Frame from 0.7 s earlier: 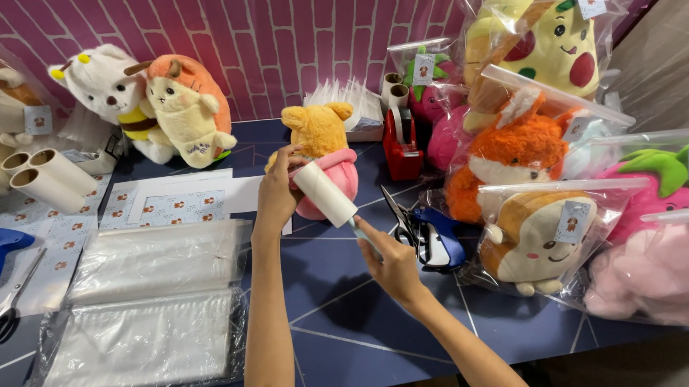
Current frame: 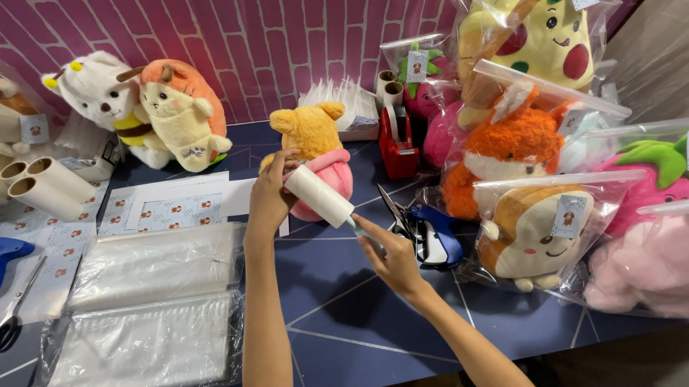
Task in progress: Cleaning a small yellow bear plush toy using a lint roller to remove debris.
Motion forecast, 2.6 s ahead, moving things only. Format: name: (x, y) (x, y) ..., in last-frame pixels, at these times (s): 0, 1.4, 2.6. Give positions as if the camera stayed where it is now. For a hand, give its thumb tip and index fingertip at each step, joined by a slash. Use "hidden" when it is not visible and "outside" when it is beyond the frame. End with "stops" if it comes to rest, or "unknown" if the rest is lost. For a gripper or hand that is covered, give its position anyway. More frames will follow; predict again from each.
white lint roller with light blue handle: (328, 204) (373, 178) (374, 179)
left hand: (304, 189)/(299, 156) (310, 178)/(301, 170) (323, 182)/(312, 165)
right hand: (358, 235)/(351, 216) (387, 213)/(383, 196) (387, 214)/(382, 198)

